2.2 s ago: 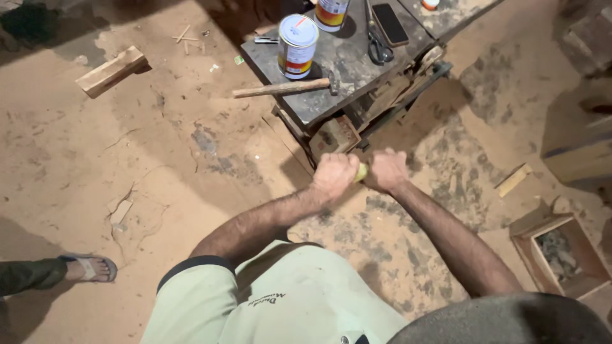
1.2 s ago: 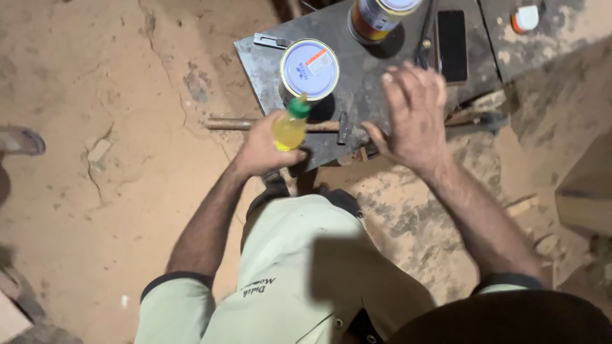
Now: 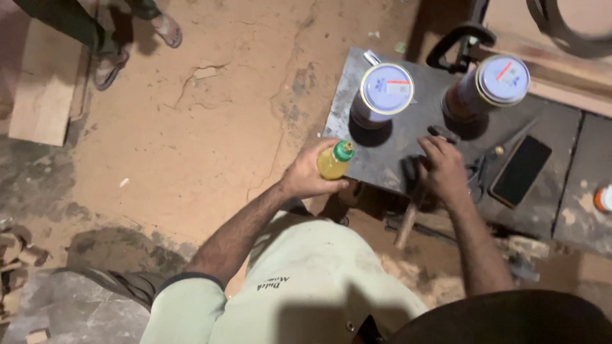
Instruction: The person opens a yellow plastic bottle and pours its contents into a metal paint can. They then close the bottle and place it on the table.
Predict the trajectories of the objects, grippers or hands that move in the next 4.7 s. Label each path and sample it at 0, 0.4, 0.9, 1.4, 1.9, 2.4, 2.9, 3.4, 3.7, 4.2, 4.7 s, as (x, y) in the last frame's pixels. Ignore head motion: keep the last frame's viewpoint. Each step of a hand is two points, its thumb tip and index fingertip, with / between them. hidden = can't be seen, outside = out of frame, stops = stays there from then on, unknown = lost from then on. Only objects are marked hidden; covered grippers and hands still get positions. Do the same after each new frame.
yellow plastic bottle: (334, 162) (348, 157) (343, 181) (346, 200) (355, 200) (358, 202) (360, 208) (354, 212) stops
green nozzle bottle cap: (344, 150) (365, 163) (360, 182) (363, 202) (374, 204) (378, 208) (380, 216) (373, 224) (375, 224) (361, 223) (363, 226)
left hand: (344, 184)/(342, 144) (354, 170)/(364, 137) (334, 205)/(357, 183) (332, 221)/(357, 204) (348, 214)/(367, 195) (348, 218)/(370, 199) (351, 222)/(375, 204) (335, 222)/(368, 208) (337, 220)/(370, 204) (338, 224)/(369, 207) (341, 224)/(370, 204)
right hand: (415, 162)/(416, 141) (363, 180)/(379, 150) (359, 192)/(366, 173) (361, 200)/(370, 188) (382, 200)/(386, 195) (395, 211)/(391, 201) (393, 223)/(393, 215) (385, 231)/(386, 226) (395, 227)/(393, 222) (427, 242)/(424, 238) (381, 243)/(386, 230)

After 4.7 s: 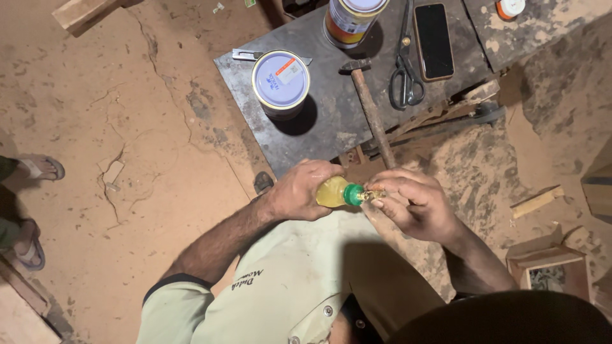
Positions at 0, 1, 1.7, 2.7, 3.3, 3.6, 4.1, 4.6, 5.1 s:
yellow plastic bottle: (334, 192) (339, 196) (345, 199) (377, 189) (417, 191) (423, 207) (450, 271) (411, 266) (502, 186)
green nozzle bottle cap: (354, 195) (361, 200) (366, 204) (394, 178) (430, 177) (434, 189) (453, 248) (404, 249) (496, 171)
left hand: (336, 208)/(343, 174) (340, 204)/(345, 176) (348, 211)/(357, 182) (387, 218)/(389, 177) (429, 210)/(425, 175) (437, 229)/(433, 193) (455, 303)/(467, 265) (426, 290)/(419, 252) (514, 204)/(505, 172)
right hand: (379, 200)/(374, 187) (387, 203)/(374, 187) (395, 207)/(381, 195) (417, 187)/(472, 143) (456, 177)/(505, 143) (461, 188)/(505, 147) (508, 259)/(509, 213) (547, 211)/(533, 190) (581, 95)/(579, 94)

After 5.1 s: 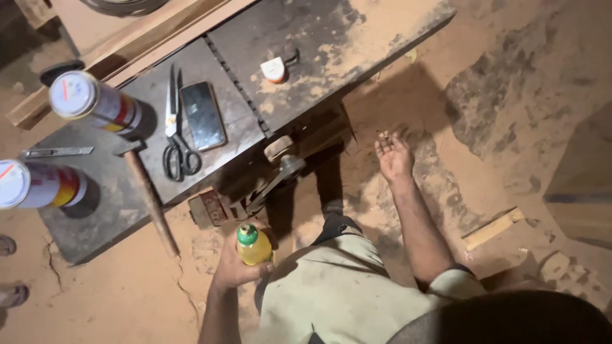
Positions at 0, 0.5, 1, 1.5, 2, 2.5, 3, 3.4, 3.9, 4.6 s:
yellow plastic bottle: (254, 249) (257, 235) (268, 219) (280, 203) (264, 196) (230, 242) outside outside outside outside
green nozzle bottle cap: (247, 234) (247, 223) (261, 206) (276, 191) (258, 185) (239, 241) outside outside outside outside
left hand: (268, 268)/(265, 232) (278, 248)/(266, 217) (288, 231)/(274, 202) (298, 216)/(289, 190) (290, 202)/(265, 177) (252, 238)/(224, 221) outside outside outside outside
right hand: (396, 129)/(395, 127) (357, 100)/(357, 86) (345, 101)/(344, 89) (353, 97)/(359, 91) (341, 84)/(335, 76) (329, 92)/(332, 91) outside outside outside outside/(117, 336)

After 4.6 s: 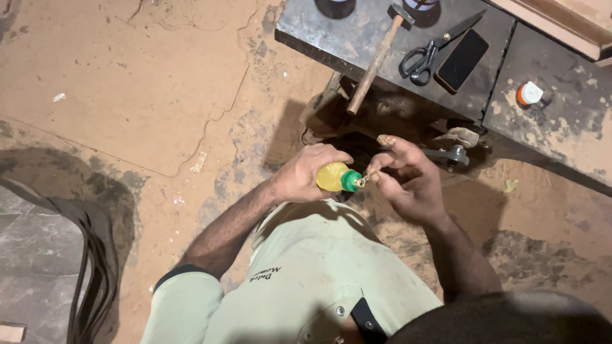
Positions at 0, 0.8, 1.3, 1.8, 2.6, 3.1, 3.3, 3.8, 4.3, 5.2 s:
yellow plastic bottle: (334, 177) (323, 164) (310, 152) (300, 154) (262, 129) (257, 69) (268, 36) (312, 31) outside outside
green nozzle bottle cap: (352, 181) (342, 167) (332, 158) (320, 162) (269, 107) (262, 57) (270, 30) (314, 21) outside outside
left hand: (337, 192)/(350, 162) (331, 177)/(334, 145) (314, 157)/(314, 127) (304, 158)/(302, 127) (271, 152)/(273, 110) (273, 90)/(267, 55) (280, 58)/(277, 16) (310, 46)/(323, 20) outside outside
right hand: (377, 179)/(384, 141) (351, 178)/(361, 162) (341, 163)/(347, 162) (334, 177)/(345, 167) (336, 140)/(328, 151) (344, 89)/(324, 55) (336, 54)/(327, 45) (326, 69)/(343, 68) (266, 25)/(283, 18) (261, 5)/outside

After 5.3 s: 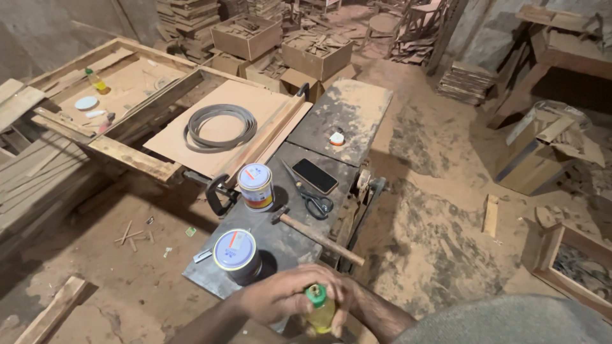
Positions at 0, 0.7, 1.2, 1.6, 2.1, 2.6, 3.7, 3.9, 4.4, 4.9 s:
yellow plastic bottle: (320, 312) (291, 285) (279, 294) (278, 290) (272, 283) stops
green nozzle bottle cap: (317, 293) (285, 276) (276, 288) (275, 283) (252, 289) (252, 303) (228, 292) (228, 294) (314, 282) (302, 253)
left hand: (313, 308)/(333, 297) (290, 290)/(284, 258) (292, 290)/(276, 278) (280, 290)/(274, 271) (260, 292)/(250, 282) (260, 304)/(252, 298) (235, 292)/(222, 285) (236, 295)/(223, 288) (320, 290)/(312, 279) (309, 257)/(293, 245)
right hand: (329, 335)/(289, 319) (281, 305)/(282, 270) (270, 304)/(273, 277) (273, 300)/(274, 275) (271, 310)/(283, 267) (276, 307)/(281, 282) (285, 311)/(301, 265) (294, 308)/(307, 267) (344, 282)/(344, 274) (366, 297)/(366, 294)

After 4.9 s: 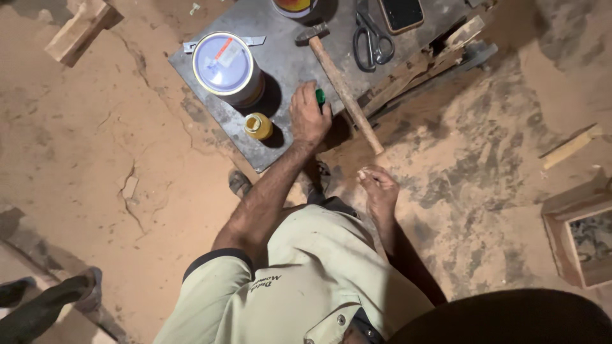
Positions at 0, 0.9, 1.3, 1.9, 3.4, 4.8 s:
left hand: (325, 104)/(313, 82) (333, 182)/(319, 93) (327, 214)/(328, 129) (242, 84)/(221, 37) (248, 71)/(226, 12) (214, 49)/(205, 31)
right hand: (363, 175)/(364, 172) (359, 210)/(341, 147) (395, 132)/(346, 62) (321, 83)/(328, 64) (305, 89)/(306, 71) (347, 17)/outside

